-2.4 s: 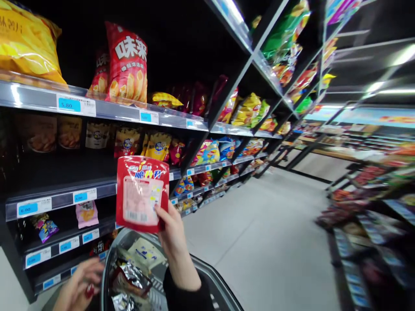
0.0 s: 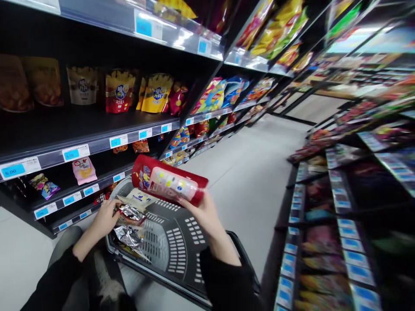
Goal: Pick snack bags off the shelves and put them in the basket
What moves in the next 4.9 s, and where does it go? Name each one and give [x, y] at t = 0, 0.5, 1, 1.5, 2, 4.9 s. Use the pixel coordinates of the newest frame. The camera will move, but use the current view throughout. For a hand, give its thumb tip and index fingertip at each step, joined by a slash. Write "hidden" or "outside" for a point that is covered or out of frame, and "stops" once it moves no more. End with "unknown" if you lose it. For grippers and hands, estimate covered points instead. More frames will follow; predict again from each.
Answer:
red potato sticks pouch: [169, 181] [140, 189] [127, 203] [131, 200] [134, 201] hidden
red potato sticks pouch: [120, 92] [120, 92] [120, 92] [120, 92] [120, 92] [135, 109]
left hand: [119, 209]/[124, 205] [133, 218]/[130, 207] [130, 218]/[126, 210] [124, 217]/[124, 209] [125, 192]/[128, 188] unknown
right hand: [176, 194]/[183, 178] [153, 194]/[149, 182] [131, 207]/[130, 195] [139, 188]/[138, 184] [140, 192]/[143, 193] [142, 92]/[141, 101]

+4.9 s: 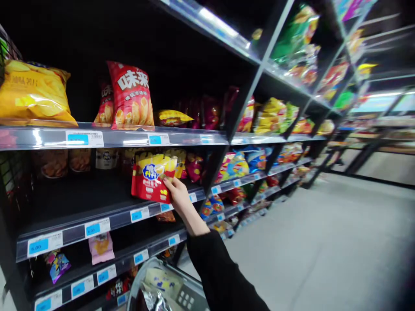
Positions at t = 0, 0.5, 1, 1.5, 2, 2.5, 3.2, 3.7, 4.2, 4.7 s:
red potato sticks pouch: [153, 178] outside outside outside outside outside [188, 306] [165, 277] [149, 289] [154, 285]
right hand: [160, 175]/[160, 180] outside outside outside outside outside outside/[203, 302] [177, 282]/[166, 258] [151, 290]/[144, 268] [164, 269]/[165, 269]

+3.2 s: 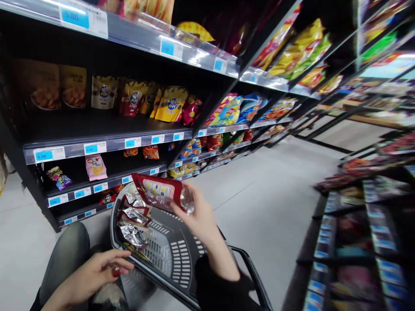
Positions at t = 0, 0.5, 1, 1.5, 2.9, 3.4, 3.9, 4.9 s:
red potato sticks pouch: [162, 194] [149, 183] [137, 191] [140, 189] hidden hidden hidden hidden
red potato sticks pouch: [133, 98] [133, 98] [133, 98] [133, 98] [133, 98] [145, 103] [162, 110] [96, 229]
left hand: [123, 265]/[134, 251] [137, 190]/[137, 190] [128, 188]/[132, 188] [126, 187]/[129, 186] [139, 191]/[143, 193] unknown
right hand: [171, 202]/[177, 183] [157, 185]/[152, 174] [136, 194]/[133, 184] [148, 183]/[148, 184] [178, 125]/[176, 132] unknown

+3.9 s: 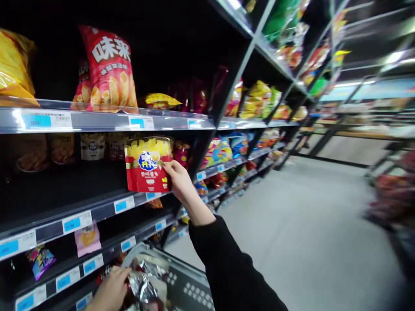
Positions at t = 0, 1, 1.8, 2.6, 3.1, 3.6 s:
red potato sticks pouch: [149, 165] outside outside outside outside [200, 307]
left hand: [126, 286]/[133, 269] outside outside unknown
right hand: [160, 164]/[163, 169] outside outside outside outside outside/[218, 304]

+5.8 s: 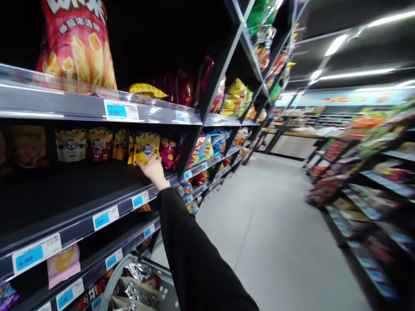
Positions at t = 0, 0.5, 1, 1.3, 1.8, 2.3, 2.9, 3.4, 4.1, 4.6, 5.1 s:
yellow potato sticks pouch: [147, 149] [150, 144] hidden hidden hidden hidden hidden hidden hidden hidden outside
right hand: [138, 161]/[152, 156] [141, 145]/[146, 144] outside unknown

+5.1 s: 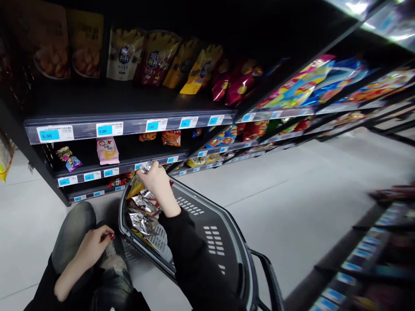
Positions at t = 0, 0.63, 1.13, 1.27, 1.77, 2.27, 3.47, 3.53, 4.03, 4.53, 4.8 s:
yellow potato sticks pouch: [202, 70] [202, 70] [202, 70] [202, 70] [202, 70] [202, 70] [267, 64] [274, 63] [141, 274] [50, 310] [22, 303]
left hand: [111, 236]/[115, 236] [119, 212]/[121, 203] [130, 198]/[127, 199] [132, 200]/[130, 200] [130, 198]/[128, 196] [130, 194]/[134, 184] [107, 207]/[113, 202] [108, 209]/[115, 203] [117, 262]/[124, 255] [82, 274]/[93, 269] [57, 286]/[63, 297]
right hand: [140, 170]/[151, 167] [129, 165]/[136, 160] [132, 173]/[139, 169] [133, 174]/[140, 171] [131, 182]/[140, 179] [184, 136]/[183, 142] unknown

